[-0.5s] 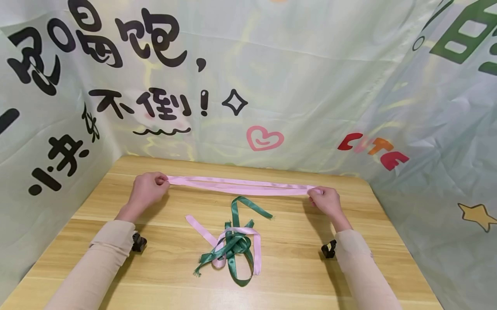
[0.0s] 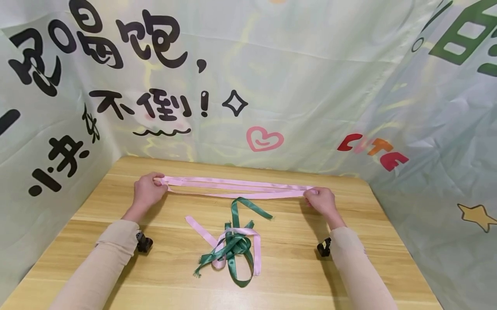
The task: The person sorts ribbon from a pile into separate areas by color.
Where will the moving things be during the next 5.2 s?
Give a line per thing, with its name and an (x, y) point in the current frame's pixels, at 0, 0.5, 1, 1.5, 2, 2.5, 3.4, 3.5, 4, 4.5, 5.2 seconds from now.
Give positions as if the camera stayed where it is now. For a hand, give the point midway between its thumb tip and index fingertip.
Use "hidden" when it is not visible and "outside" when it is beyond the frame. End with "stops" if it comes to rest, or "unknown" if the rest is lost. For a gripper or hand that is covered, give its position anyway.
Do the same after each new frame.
pink satin ribbon: (219, 257) (219, 257) (219, 257) (219, 257) (219, 257) (219, 257) (221, 261) (222, 258) (219, 250) (219, 235) (232, 200)
left hand: (167, 182) (167, 185) (168, 189) (167, 184) (176, 175) (214, 203) (240, 235) (240, 233) (237, 226) (236, 222) (218, 207)
right hand: (310, 195) (314, 199) (313, 199) (317, 192) (305, 187) (262, 217) (252, 242) (250, 239) (251, 228) (254, 220) (273, 205)

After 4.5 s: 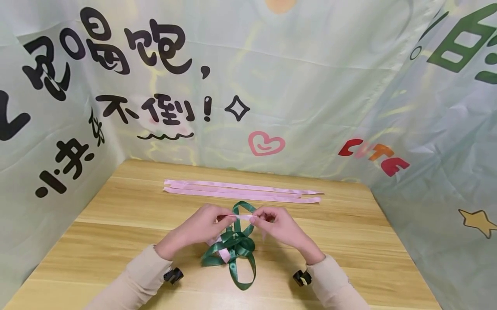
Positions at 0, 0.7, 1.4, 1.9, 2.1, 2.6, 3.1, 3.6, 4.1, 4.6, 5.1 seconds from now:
pink satin ribbon: (220, 239) (233, 204) (237, 194) (238, 190) (238, 189) (239, 191) (239, 195) (238, 200) stops
left hand: (237, 225) (220, 210) (198, 196) (183, 188) (179, 185) (174, 185) (176, 189) (175, 194) (172, 198) (172, 198) (167, 191)
right hand: (255, 223) (274, 209) (291, 198) (300, 195) (304, 194) (312, 197) (313, 201) (314, 209) (313, 210) (314, 210) (323, 200)

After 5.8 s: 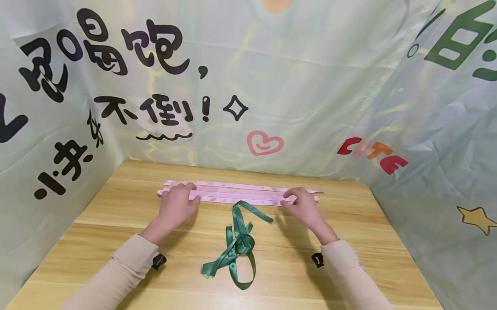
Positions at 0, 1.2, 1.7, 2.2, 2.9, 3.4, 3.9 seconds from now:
green satin ribbon: (238, 229) (238, 229) (236, 226) (238, 233) (239, 235) (231, 222) (225, 197)
left hand: (200, 195) (233, 261) (230, 259) (232, 269) (242, 215) (236, 212) (217, 205)
right hand: (288, 202) (248, 252) (246, 232) (261, 223) (256, 223) (264, 207) (291, 190)

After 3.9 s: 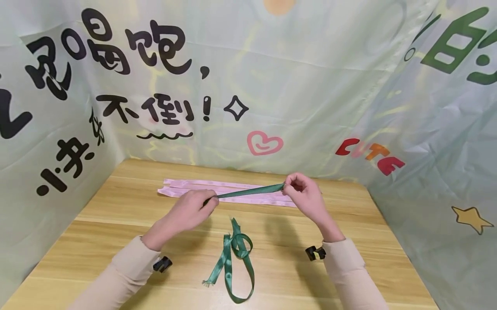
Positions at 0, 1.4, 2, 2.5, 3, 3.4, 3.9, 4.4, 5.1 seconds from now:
green satin ribbon: (225, 195) (236, 197) (236, 209) (235, 219) (234, 228) stops
green satin ribbon: (242, 239) (242, 239) (242, 239) (242, 239) (242, 239) (242, 239) (242, 239) (242, 239) (234, 252)
left hand: (217, 204) (188, 197) (187, 206) (185, 217) (181, 227) (181, 228) (182, 218) (214, 224) (236, 254)
right hand: (290, 189) (293, 203) (293, 213) (291, 223) (292, 232) (293, 233) (298, 220) (264, 236) (246, 270)

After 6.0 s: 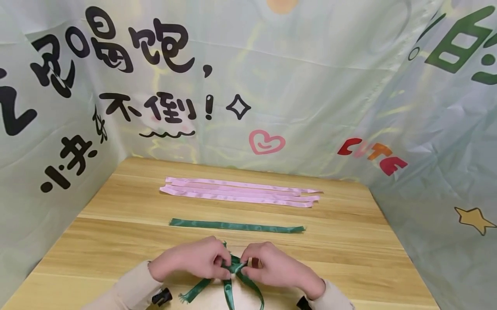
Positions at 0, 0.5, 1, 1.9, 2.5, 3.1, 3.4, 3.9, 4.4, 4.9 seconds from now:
green satin ribbon: (235, 268) (238, 247) (238, 236) (238, 226) (237, 225) (235, 229) stops
left hand: (231, 279) (224, 252) (207, 241) (185, 227) (179, 226) (179, 230) (178, 231) (178, 233) (179, 227) (198, 225)
right hand: (245, 271) (259, 253) (277, 243) (298, 234) (302, 233) (297, 234) (294, 236) (293, 238) (297, 233) (283, 241)

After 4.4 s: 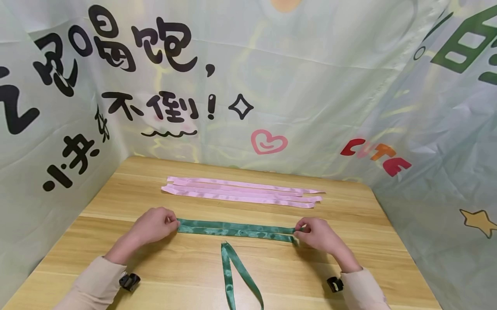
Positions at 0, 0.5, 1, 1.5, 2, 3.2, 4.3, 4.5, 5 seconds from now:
green satin ribbon: (232, 307) (232, 307) (232, 307) (234, 307) (253, 309) (270, 257) (250, 233) (245, 234) (236, 236)
left hand: (180, 227) (200, 225) (228, 242) (242, 256) (239, 260) (204, 232) (182, 230) (180, 230) (175, 232)
right hand: (299, 233) (285, 242) (260, 273) (256, 282) (254, 271) (257, 254) (281, 243) (286, 241) (298, 244)

